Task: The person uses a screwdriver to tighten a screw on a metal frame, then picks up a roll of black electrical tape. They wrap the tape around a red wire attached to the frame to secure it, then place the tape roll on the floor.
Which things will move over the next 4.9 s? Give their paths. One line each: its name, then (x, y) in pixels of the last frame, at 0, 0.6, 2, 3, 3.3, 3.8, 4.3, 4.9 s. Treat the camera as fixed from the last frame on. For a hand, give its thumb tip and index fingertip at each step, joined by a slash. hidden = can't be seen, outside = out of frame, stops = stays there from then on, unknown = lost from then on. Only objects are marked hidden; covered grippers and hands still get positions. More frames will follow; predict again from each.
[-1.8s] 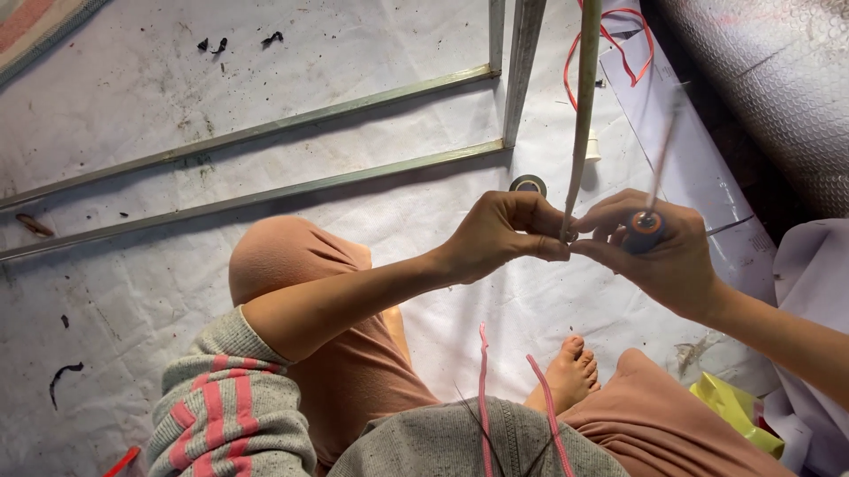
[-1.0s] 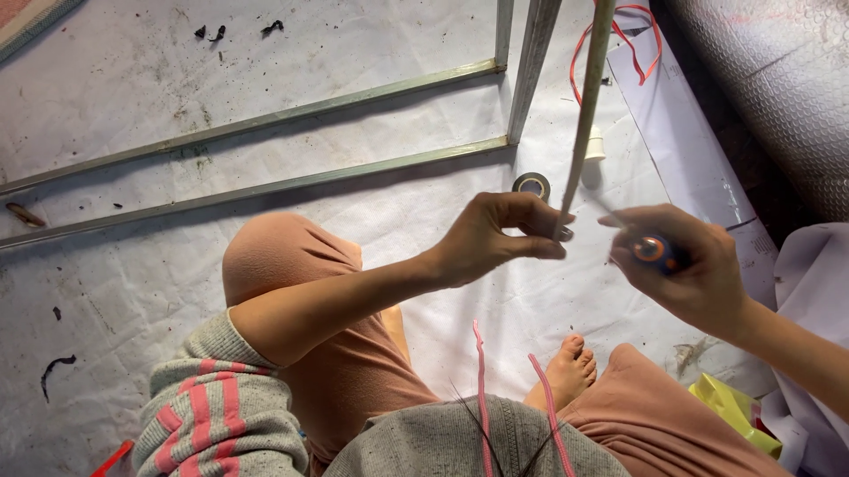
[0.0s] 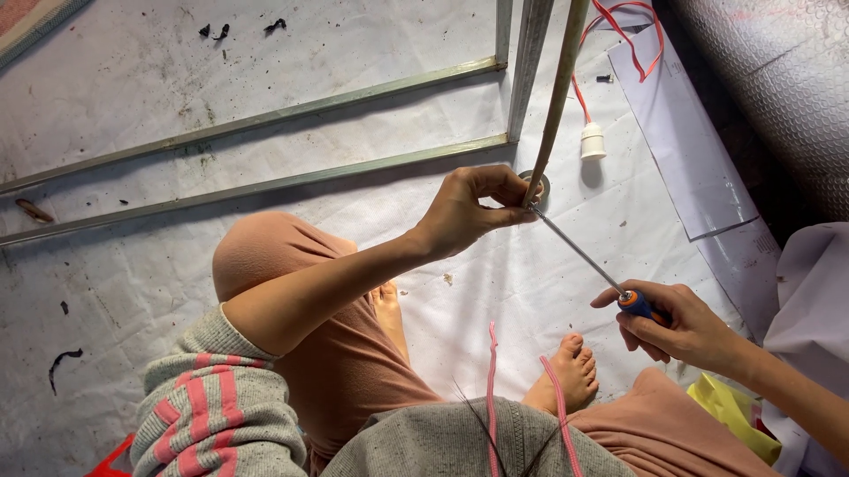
blue and orange screwdriver: (622, 293) (625, 292) (656, 254) (641, 199) (644, 196) (641, 211) (642, 207) (640, 234)
beige cable: (558, 103) (558, 99) (552, 96) (587, 107) (596, 107) (609, 118) (597, 118) (600, 119)
left hand: (528, 220)/(535, 201) (527, 213)/(530, 192) (525, 214)/(525, 193) (567, 241)/(562, 217) (573, 243)/(566, 224) (580, 267)/(578, 242) (577, 258)/(567, 237) (570, 259)/(581, 234)
right hand: (618, 322)/(596, 309) (621, 321)/(599, 306) (684, 281)/(667, 262) (589, 240)/(581, 226) (586, 233)/(586, 231) (594, 248)/(594, 243) (595, 243)/(598, 244) (592, 250)/(600, 238)

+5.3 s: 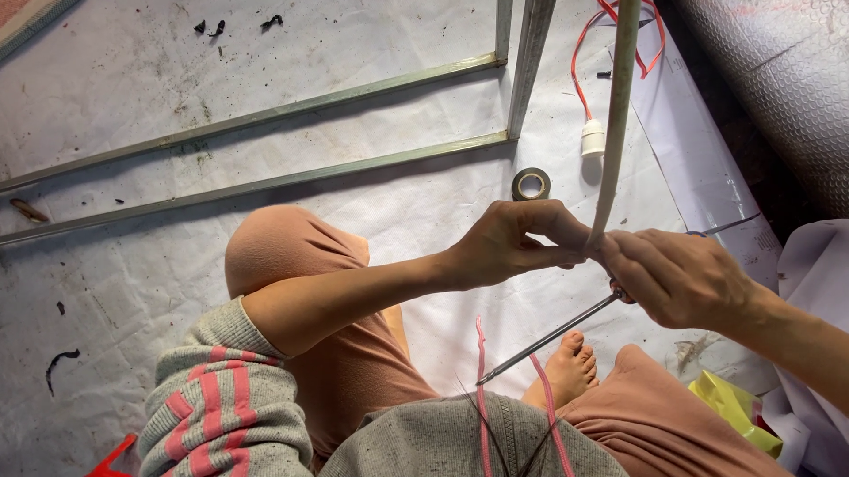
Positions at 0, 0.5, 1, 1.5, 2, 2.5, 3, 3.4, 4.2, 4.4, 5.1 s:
blue and orange screwdriver: (617, 294) (604, 309) (610, 319) (586, 320) (599, 335) (602, 334) outside outside outside (717, 15) (701, 33)
beige cable: (618, 122) (621, 127) (590, 122) (609, 74) (609, 74) (609, 74) (609, 74) (609, 74) (609, 74) (609, 74) outside
red wire with white socket: (574, 62) (574, 62) (574, 62) (574, 62) (574, 62) (574, 62) (574, 62) (574, 62) outside (568, 14) (586, 70)
left hand: (571, 263)/(589, 243) (573, 274)/(600, 220) (560, 246)/(579, 205) (560, 256)/(578, 282) (148, 132)/(123, 93) (198, 374)/(171, 396) (393, 177)/(402, 144) unknown
right hand: (609, 257)/(609, 249) (611, 253)/(613, 260) (606, 274)/(608, 273) (580, 288)/(577, 282) (599, 301)/(583, 296) (599, 312)/(584, 302) (777, 105)/(779, 59) outside (618, 20)/outside (610, 42)/(630, 17) (636, 26)/(624, 34)

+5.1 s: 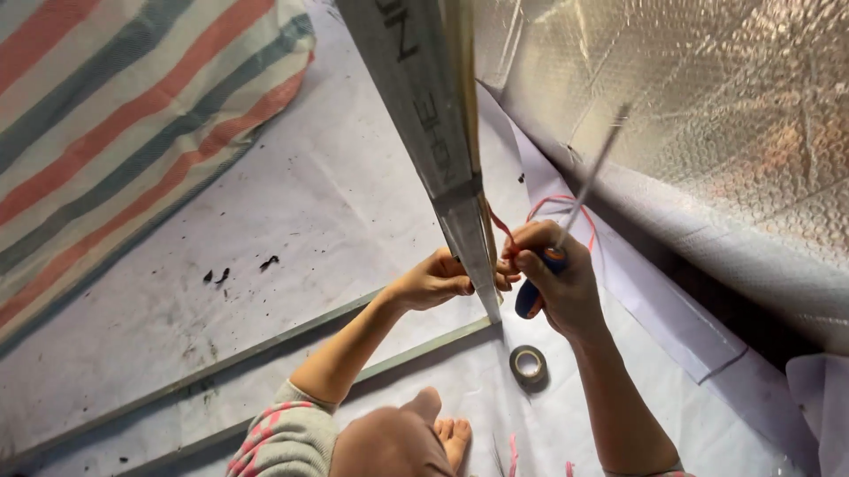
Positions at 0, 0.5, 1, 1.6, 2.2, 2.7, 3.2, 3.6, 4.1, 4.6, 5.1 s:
blue and orange screwdriver: (557, 248) (614, 91) (605, 183) (567, 228) (556, 265) (570, 280) (559, 278) (552, 273) (607, 281) (578, 300) (578, 300)
black electrical tape roll: (528, 364) (528, 364) (528, 364) (528, 364) (528, 364) (528, 364) (528, 364) (528, 364) (528, 364) (528, 364) (511, 325)
beige cable: (487, 228) (473, 211) (478, 205) (473, 182) (483, 187) (478, 201) (480, 207) (484, 208) (493, 203) (496, 209) (502, 205)
red wire with white socket: (511, 244) (502, 252) (505, 250) (496, 261) (500, 259) (503, 264) (501, 263) (499, 262) (509, 260) stops
left hand: (485, 288)/(492, 287) (487, 268)/(491, 270) (491, 263)/(498, 227) (483, 252)/(490, 219) (499, 288)/(508, 257) (497, 279)/(505, 267) (494, 289)/(499, 277) (501, 290)/(507, 281) (495, 275)/(508, 267) (487, 268)/(488, 214) (487, 274)/(493, 226)
right hand: (516, 250)/(512, 251) (516, 233)/(514, 235) (514, 236)/(515, 235) (494, 265)/(491, 251) (493, 276)/(495, 270) (508, 280)/(508, 267) (497, 279)/(497, 276) (494, 279)/(500, 285) (589, 291)/(602, 286) (554, 302)/(562, 302) (508, 342)/(518, 332)

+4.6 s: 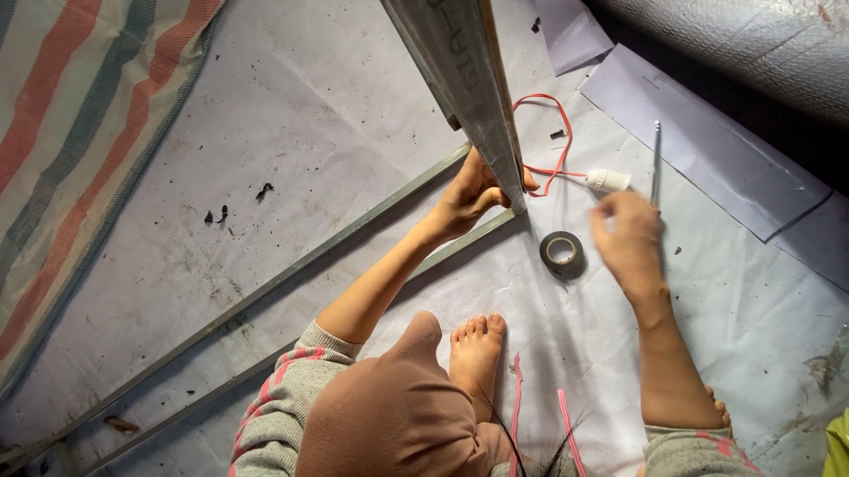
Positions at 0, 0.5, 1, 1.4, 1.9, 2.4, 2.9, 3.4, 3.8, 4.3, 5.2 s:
black electrical tape roll: (561, 250) (541, 247) (544, 247) (564, 195) (531, 210) (475, 256) (457, 263) (470, 254) (471, 266) (481, 268) (522, 223)
red wire with white socket: (531, 168) (533, 177) (541, 193) (538, 189) (526, 186) (488, 137) (486, 140) (488, 142) (494, 139) (491, 139) (501, 131)
left hand: (506, 190)/(499, 122) (507, 197)/(507, 137) (521, 196)/(508, 166) (522, 196)/(501, 189) (516, 195)/(492, 180) (499, 214)/(495, 192) (502, 199)/(499, 199) (506, 192)/(501, 192) (509, 184)/(504, 185) (507, 181)/(503, 180) (518, 181)/(530, 172)
right hand: (592, 212)/(601, 212) (542, 264)/(552, 251) (565, 219)/(571, 198) (594, 178)/(618, 147) (583, 192)/(607, 167) (521, 232)/(550, 230) (512, 232)/(546, 212) (500, 232)/(532, 229) (513, 230)/(543, 228) (533, 228)/(561, 222) (583, 196)/(585, 187)

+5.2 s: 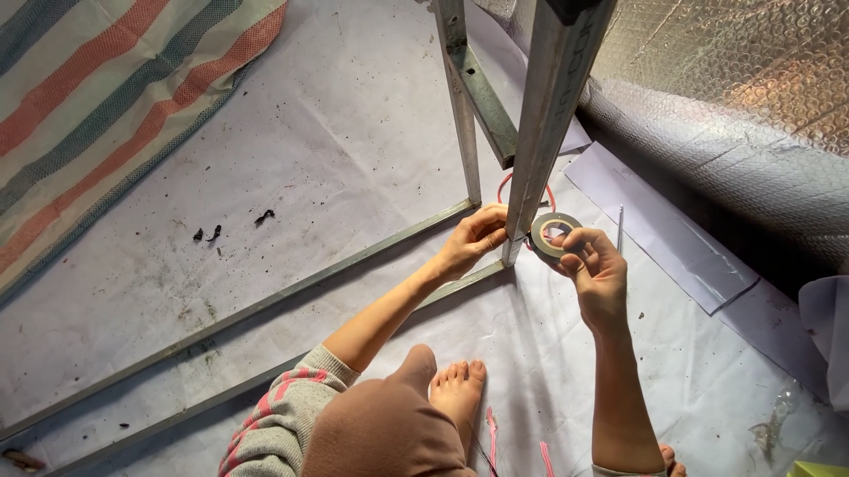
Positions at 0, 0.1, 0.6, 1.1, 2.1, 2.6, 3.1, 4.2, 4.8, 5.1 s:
black electrical tape roll: (556, 236) (557, 237) (552, 226) (536, 205) (496, 208) (499, 200) (488, 219) (484, 256) (530, 259) (525, 265)
red wire with white socket: (501, 189) (502, 192) (500, 193) (535, 234) (528, 236) (537, 234) (536, 229) stops
left hand: (513, 231)/(522, 226) (514, 232)/(523, 226) (505, 229)/(506, 229) (506, 228)/(513, 213) (506, 234)/(510, 204) (527, 243)/(523, 212) (495, 230)/(499, 240) (512, 226)/(528, 203) (505, 224)/(525, 210) (509, 226)/(525, 213)
right hand: (567, 249)/(567, 243) (568, 250)/(568, 241) (560, 240)/(565, 226) (563, 198)/(557, 194) (506, 170)/(508, 171) (468, 239)/(476, 207) (460, 228)/(469, 215) (476, 265)/(472, 259) (498, 275)/(535, 276) (499, 276)/(529, 281)

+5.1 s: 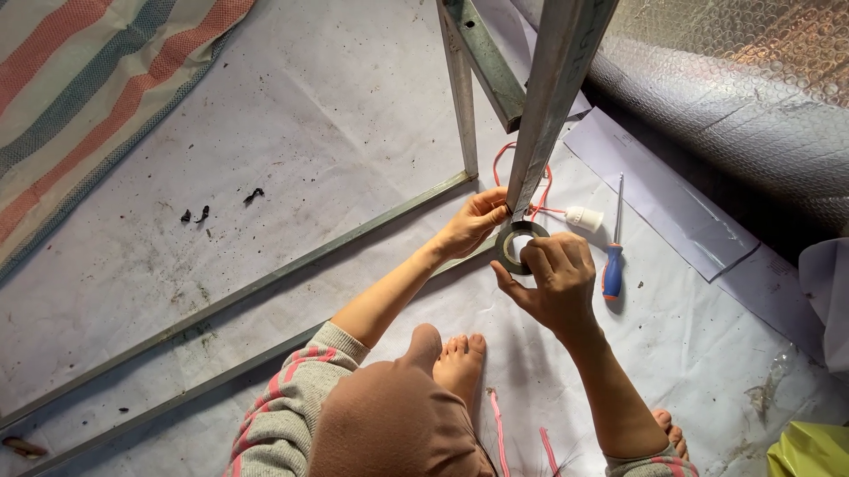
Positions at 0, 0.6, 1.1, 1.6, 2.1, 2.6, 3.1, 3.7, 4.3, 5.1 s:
black electrical tape roll: (523, 248) (545, 236) (530, 225) (535, 213) (550, 220) (552, 219) (551, 221) (550, 219) (544, 226) (546, 234)
red wire with white socket: (537, 208) (536, 206) (543, 200) (546, 188) (543, 189) (537, 193) (536, 197) (536, 194) (532, 199) (530, 200)
left hand: (505, 208)/(521, 193) (508, 209)/(523, 193) (517, 213)/(522, 186) (515, 209)/(520, 190) (513, 211)/(521, 191) (503, 201)/(522, 190) (519, 223)/(525, 187) (528, 216)/(528, 204) (505, 215)/(524, 192) (504, 211)/(526, 200)
right hand: (496, 261)/(528, 265) (529, 253)/(552, 255) (581, 219)/(594, 236) (492, 233)/(535, 224) (532, 240)/(547, 231) (535, 240)/(549, 234) (529, 235)/(543, 237) (515, 230)/(538, 235) (564, 229)/(549, 250) (570, 259)/(559, 265)

